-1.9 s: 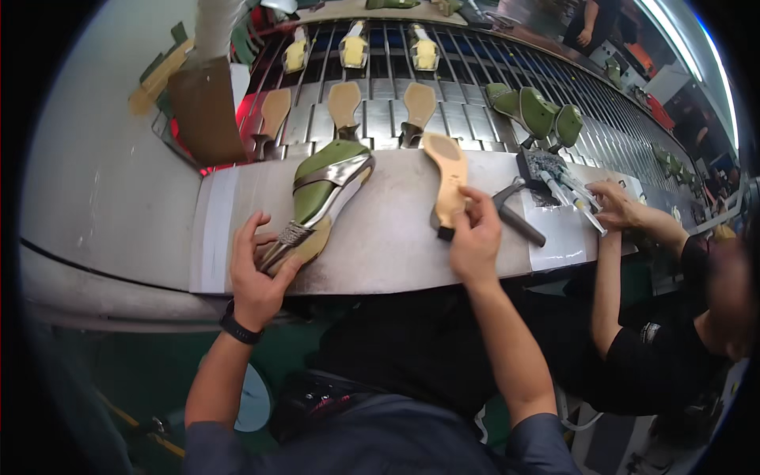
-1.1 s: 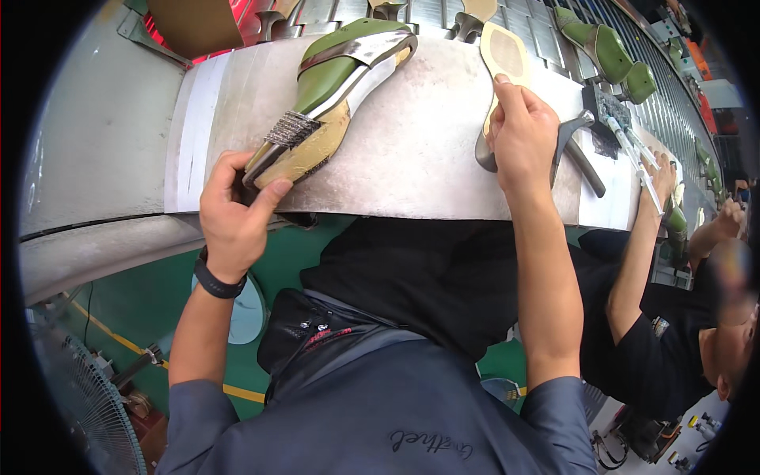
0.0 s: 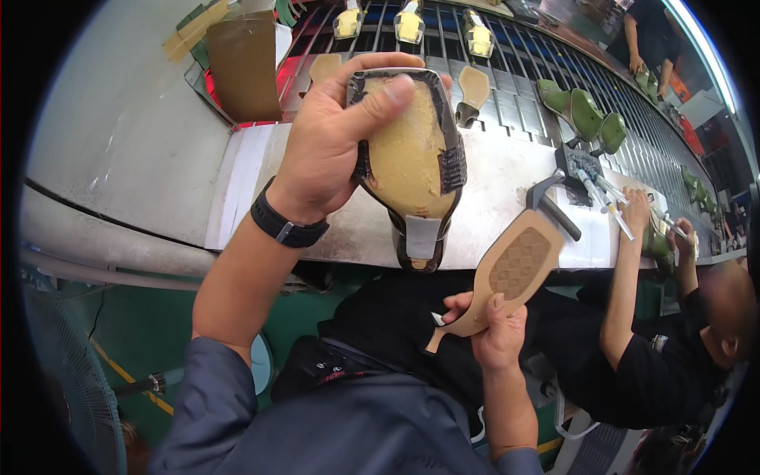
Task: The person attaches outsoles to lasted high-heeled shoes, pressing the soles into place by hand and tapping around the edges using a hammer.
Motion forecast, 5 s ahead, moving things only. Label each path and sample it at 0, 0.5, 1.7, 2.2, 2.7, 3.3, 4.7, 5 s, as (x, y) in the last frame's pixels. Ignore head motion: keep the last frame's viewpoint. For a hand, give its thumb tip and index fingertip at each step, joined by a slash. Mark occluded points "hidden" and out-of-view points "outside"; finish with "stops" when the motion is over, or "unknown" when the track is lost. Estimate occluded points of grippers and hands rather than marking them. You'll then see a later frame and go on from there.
green lasted shoe with silver straps: (410, 160) (433, 158) (423, 169) (429, 183) (424, 212) (442, 214) (390, 214) (382, 204)
tan outsole with heel: (505, 275) (515, 257) (456, 248) (461, 264) (490, 231) (515, 213) (356, 250) (340, 226)
left hand: (406, 81)/(418, 64) (413, 68)/(452, 48) (466, 266)/(488, 154) (480, 244)/(499, 171) (445, 92)/(514, 121) (498, 148)/(530, 98) (356, 159)/(330, 141) (369, 198)/(335, 143)
right hand: (493, 291)/(465, 293) (518, 267)/(492, 257) (461, 292)/(428, 259) (466, 293)/(437, 263) (516, 240)/(464, 236) (534, 217)/(486, 210) (387, 283)/(402, 285) (388, 270)/(404, 274)

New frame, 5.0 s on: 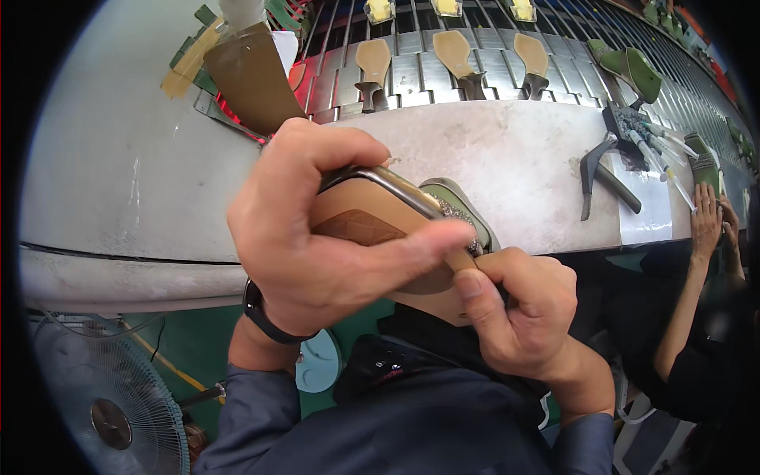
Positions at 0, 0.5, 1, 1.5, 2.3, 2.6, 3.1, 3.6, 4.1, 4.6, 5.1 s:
green lasted shoe with silver straps: (433, 208) (527, 240) (443, 232) (444, 216) (438, 226) (468, 217) (469, 219) (466, 216) (450, 193) (457, 214) (459, 212)
tan outsole with heel: (392, 237) (489, 294) (475, 231) (469, 247) (464, 232) (498, 216) (502, 215) (497, 216) (449, 162) (459, 250) (459, 249)
left hand: (418, 204)/(369, 154) (449, 89)/(493, 101) (410, 114)/(447, 127) (407, 123)/(477, 160) (469, 118)/(479, 136) (499, 99)/(498, 115) (500, 97)/(499, 117) (500, 115)/(495, 108) (397, 127)/(408, 113) (437, 256)/(423, 220) (423, 248)/(403, 225)
right hand: (448, 276)/(465, 277) (526, 276)/(541, 160) (535, 296)/(537, 264) (487, 245)/(493, 212) (484, 173)/(477, 148) (492, 153)/(503, 156) (471, 154)/(495, 161) (473, 166)/(501, 188) (467, 179)/(489, 156) (483, 238)/(491, 221) (476, 245)/(487, 227)

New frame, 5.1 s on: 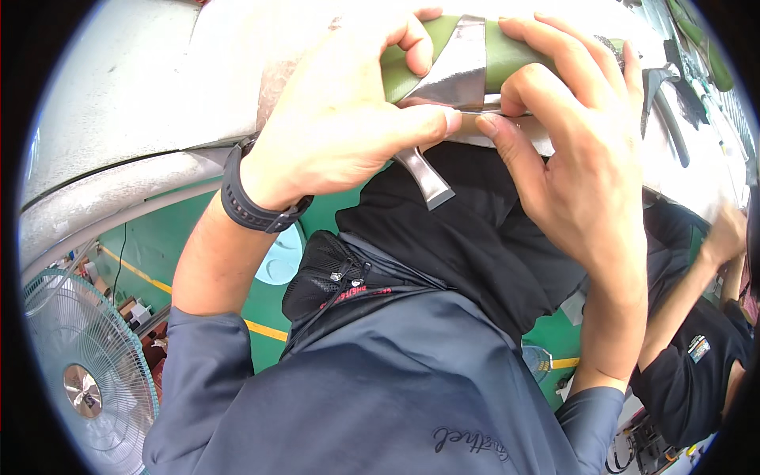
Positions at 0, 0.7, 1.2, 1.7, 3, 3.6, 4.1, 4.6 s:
green lasted shoe with silver straps: (475, 65) (488, 66) (477, 47) (503, 38) (557, 59) (559, 63) (507, 55) (528, 59)
tan outsole with heel: (467, 125) (474, 125) (484, 98) (529, 95) (580, 89) (570, 89) (517, 107) (539, 102)
dark cobbler's hammer: (663, 109) (663, 109) (663, 109) (663, 109) (697, 102) (647, 162) (622, 182) (551, 180)
left hand: (405, 114)/(375, 77) (449, 119)/(429, 67) (454, 105)/(437, 54) (499, 97)/outside (513, 117)/(602, 24) (520, 104)/(600, 11) (514, 41)/(525, 15) (531, 56)/(531, 21)
right hand: (495, 124)/(523, 99) (491, 122)/(530, 119) (523, 98)/(551, 83) (525, 431)/(527, 440) (666, 60)/(649, 44) (600, 120)/(620, 82) (553, 129)/(589, 90) (496, 175)/(519, 117)

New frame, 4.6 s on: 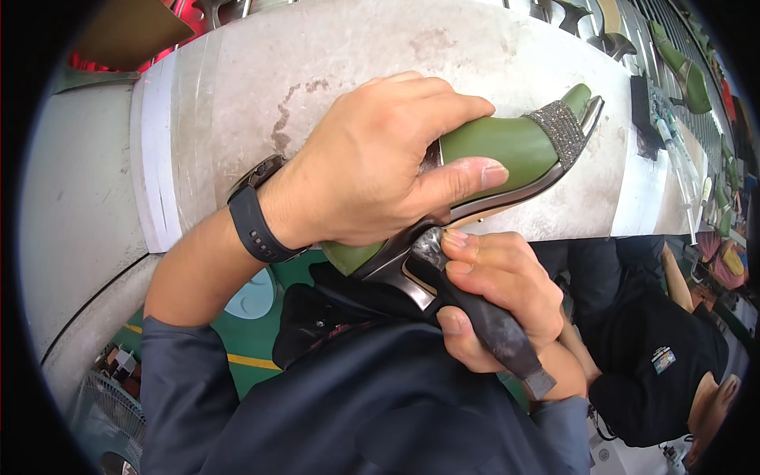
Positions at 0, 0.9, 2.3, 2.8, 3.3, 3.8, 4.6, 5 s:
green lasted shoe with silver straps: (475, 166) (469, 135) (377, 170) (372, 145) (373, 149) (378, 147) (390, 158) (384, 152)
tan outsole with heel: (481, 217) (520, 188) (441, 249) (442, 182) (445, 183) (448, 182) (455, 169) (456, 179)
dark cobbler's hammer: (481, 309) (612, 143) (539, 332) (544, 258) (547, 311) (528, 344) (559, 126) (554, 125)
left hand: (478, 165)/(483, 110) (508, 186)/(535, 81) (449, 298)/(422, 294) (442, 248)/(416, 230) (417, 239)/(421, 231) (416, 242)/(421, 231) (436, 285)/(440, 271) (433, 298)/(443, 274)
right hand: (438, 296)/(457, 260) (619, 104)/(604, 98) (495, 340)/(492, 306) (530, 256)/(507, 217) (488, 330)/(486, 277) (481, 363)/(494, 314) (508, 110)/(487, 95) (491, 101)/(478, 98)

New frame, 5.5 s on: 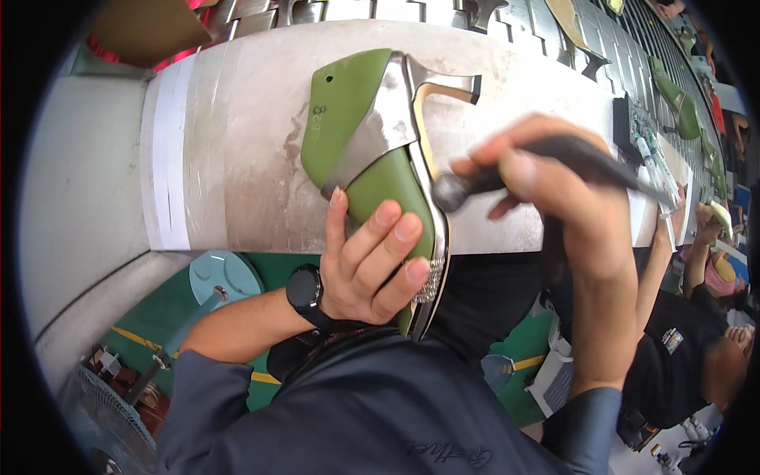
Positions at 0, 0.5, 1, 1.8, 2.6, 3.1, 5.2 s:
green lasted shoe with silver straps: (374, 172) (399, 156) (386, 194) (583, 16) stops
tan outsole with heel: (433, 178) (457, 189) (359, 266) hidden hidden hidden hidden
dark cobbler's hammer: (556, 166) (575, 218) (561, 167) stops
green lasted shoe with silver straps: hidden hidden outside outside outside outside (290, 106)
tan outsole with heel: (572, 30) (572, 30) (572, 30) (572, 30) (604, 119) (572, 127) (514, 88)
left hand: (417, 262)/(426, 254) (429, 255)/(417, 221) (131, 196)/(198, 95) (372, 209)/(371, 192) (400, 80)/(415, 79) outside (260, 178)/(212, 151)
right hand: (516, 157)/(487, 154) (540, 196)/(542, 161) (542, 214)/(446, 178) (611, 25)/(619, 13) (606, 140)/(595, 116) (594, 169)/(576, 139) (499, 171)/(507, 168)

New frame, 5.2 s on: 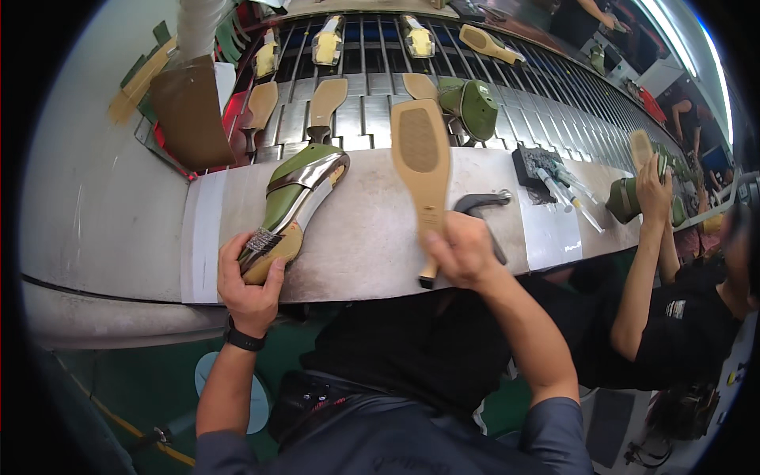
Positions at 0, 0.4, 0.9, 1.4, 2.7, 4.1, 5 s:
green lasted shoe with silver straps: (294, 208) (292, 212) (319, 229) (339, 249) (318, 186) (290, 222) (315, 193)
tan outsole with heel: (424, 178) (430, 183) (413, 180) (435, 201) (377, 261) (386, 218) (380, 263)
left hand: (274, 256)/(247, 231) (273, 258)/(244, 236) (315, 292)/(322, 276) (349, 313)/(363, 298) (334, 277)/(381, 153) (286, 102)/(387, 106) (272, 221)/(322, 167)
right hand: (426, 233)/(433, 231) (424, 199)/(415, 195) (430, 181)/(411, 211) (453, 246)/(459, 242) (392, 279)/(365, 271) (400, 228)/(373, 223) (400, 271)/(373, 272)

